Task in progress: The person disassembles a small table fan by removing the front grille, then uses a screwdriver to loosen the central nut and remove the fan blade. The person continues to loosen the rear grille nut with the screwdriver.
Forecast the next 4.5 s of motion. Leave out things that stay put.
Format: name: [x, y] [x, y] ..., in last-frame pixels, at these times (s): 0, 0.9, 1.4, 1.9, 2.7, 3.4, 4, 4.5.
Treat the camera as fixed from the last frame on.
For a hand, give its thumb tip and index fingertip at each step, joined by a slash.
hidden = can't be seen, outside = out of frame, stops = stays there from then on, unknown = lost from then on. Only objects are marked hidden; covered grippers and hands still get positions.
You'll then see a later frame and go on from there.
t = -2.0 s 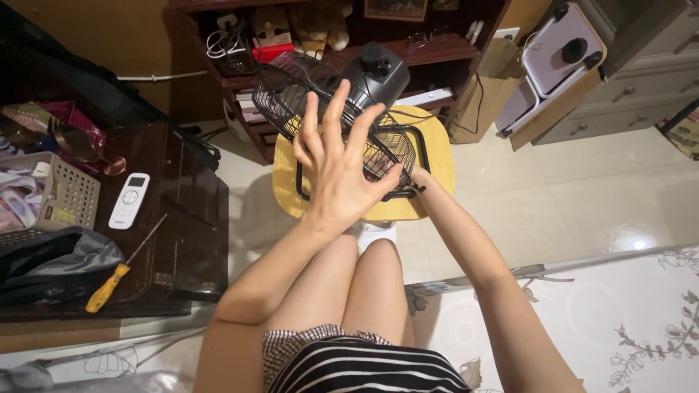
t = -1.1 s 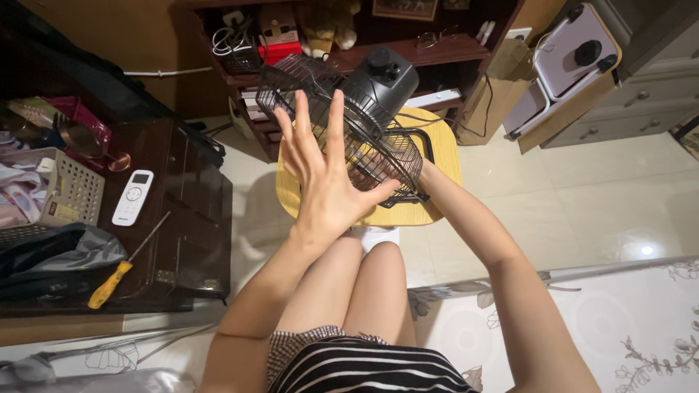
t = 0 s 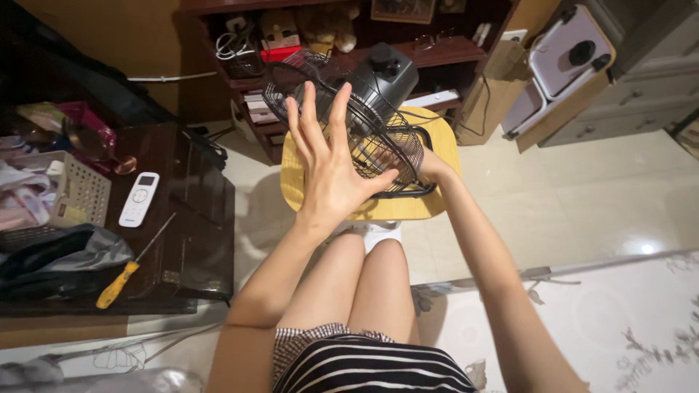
round black wire front grille: [333, 135] [338, 141] [341, 139] [346, 135] [358, 146] [359, 151] [356, 154] [353, 169]
black table fan with gray blades: [375, 109] [359, 118] [360, 116] [364, 115] [364, 121] [363, 119] [361, 119] [355, 120]
left hand: [394, 174]/[344, 87] [266, 108]/[277, 93] [280, 104]/[295, 94] [283, 108]/[293, 97] [281, 124]/[288, 109] [282, 125]/[288, 109] [276, 127]/[288, 111] [267, 145]/[279, 128]
right hand: [388, 155]/[383, 152] [416, 186]/[423, 180] [419, 188]/[424, 186] [418, 190]/[425, 186] [446, 174]/[454, 165] [443, 179]/[446, 173] [442, 181]/[441, 178] [443, 204]/[443, 200]

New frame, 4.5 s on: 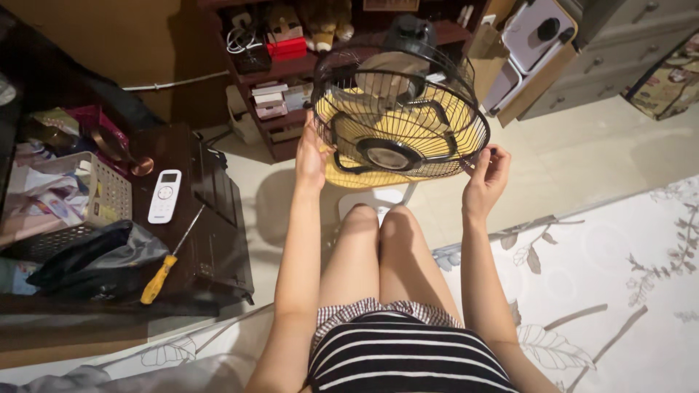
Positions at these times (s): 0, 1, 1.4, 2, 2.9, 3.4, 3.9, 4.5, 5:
round black wire front grille: [395, 135] [323, 183] [314, 179] [307, 176] [285, 204] [291, 212] [290, 209] [292, 214] [288, 208]
small yellow wood-top table: [393, 140] [393, 140] [396, 135] [406, 130] [420, 116] stops
left hand: [307, 125]/[313, 109] [251, 186]/[256, 160] [247, 194]/[255, 169] [248, 198]/[249, 171] [270, 225]/[249, 220] [293, 221]/[272, 226] [293, 217]/[275, 225] [291, 216]/[284, 221] [288, 205]/[289, 206]
right hand: [486, 152]/[485, 149] [420, 174]/[430, 166] [425, 162]/[421, 161] [431, 154]/[425, 148] [382, 182]/[380, 176] [365, 193]/[360, 190] [361, 195]/[356, 195] [361, 194]/[356, 193] [358, 189]/[353, 187]

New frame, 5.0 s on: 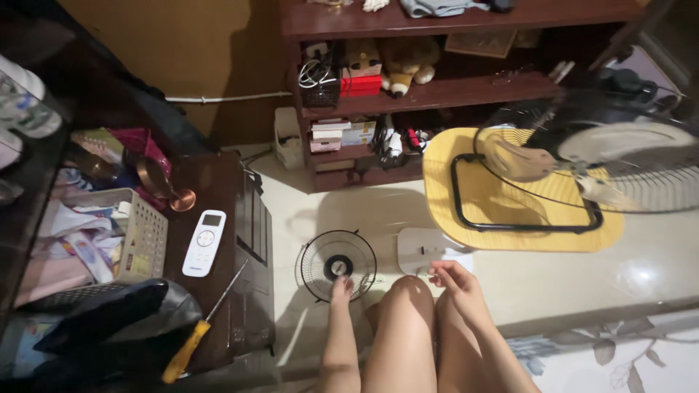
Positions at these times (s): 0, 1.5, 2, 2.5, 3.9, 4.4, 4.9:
round black wire front grille: [339, 265] [350, 295] stops
black table fan with gray blades: [581, 159] [581, 159] [551, 193] [518, 186] [531, 179] [527, 167] [527, 167]
small yellow wood-top table: [521, 193] [513, 228] [529, 246] stops
left hand: [335, 258]/[335, 257] [419, 235]/[398, 215] [465, 250]/[462, 240] [538, 268]/[527, 260] [553, 282]/[546, 275] [546, 281]/[537, 271] [545, 273]/[538, 263]
right hand: [439, 271]/[432, 266] [626, 260]/[672, 248] outside [691, 219]/outside outside/[698, 132] outside outside

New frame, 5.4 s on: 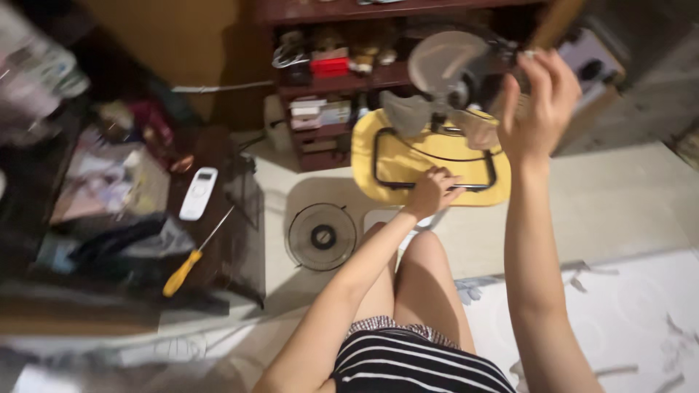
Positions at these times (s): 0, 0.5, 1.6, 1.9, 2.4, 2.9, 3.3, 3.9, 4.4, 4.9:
yellow-handled screwdriver: [197, 253] [197, 253] [325, 199] [393, 186] [475, 197] [490, 191] [515, 189] [465, 188] [506, 167] [528, 143]
left hand: [462, 188]/[461, 178] [313, 192]/[308, 185] [333, 187]/[332, 172] [395, 160]/[402, 153] [382, 89]/[363, 67] [379, 91]/[378, 77] [426, 113]/[422, 98] [434, 113]/[427, 102] [446, 115]/[436, 100] [444, 111]/[436, 100]
right hand: [512, 83]/[521, 66] [415, 178]/[408, 157] [398, 208]/[398, 189] [393, 225]/[397, 206] [467, 236]/[465, 232] [489, 226]/[492, 223] [517, 223]/[527, 218] [464, 215]/[476, 211] [518, 199]/[538, 191] [555, 175]/[563, 164]

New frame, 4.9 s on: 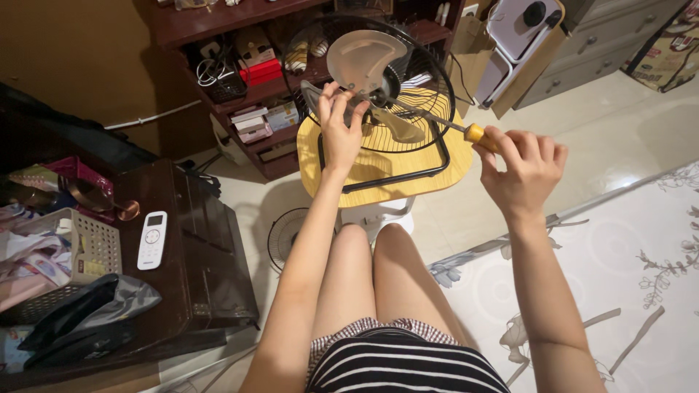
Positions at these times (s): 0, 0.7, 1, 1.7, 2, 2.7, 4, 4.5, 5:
right hand: [487, 147]/[490, 136] [483, 146]/[488, 137] [490, 138]/[491, 127] [474, 132]/[494, 117] [482, 137]/[485, 136] [479, 141]/[485, 133] [474, 156]/[487, 149] [474, 158]/[495, 145] [472, 153]/[495, 142]

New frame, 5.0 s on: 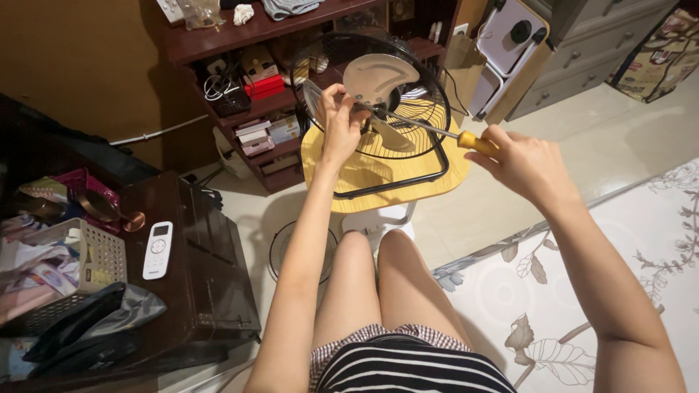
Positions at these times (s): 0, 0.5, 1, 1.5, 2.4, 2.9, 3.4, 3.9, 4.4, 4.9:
right hand: [473, 154]/[494, 144] [476, 151]/[493, 135] [475, 153]/[491, 142] [477, 155]/[493, 139] [470, 164]/[484, 151] [474, 160]/[489, 146] [474, 155]/[486, 147] [478, 146]/[490, 135] [483, 141]/[500, 128] [486, 144]/[500, 134]

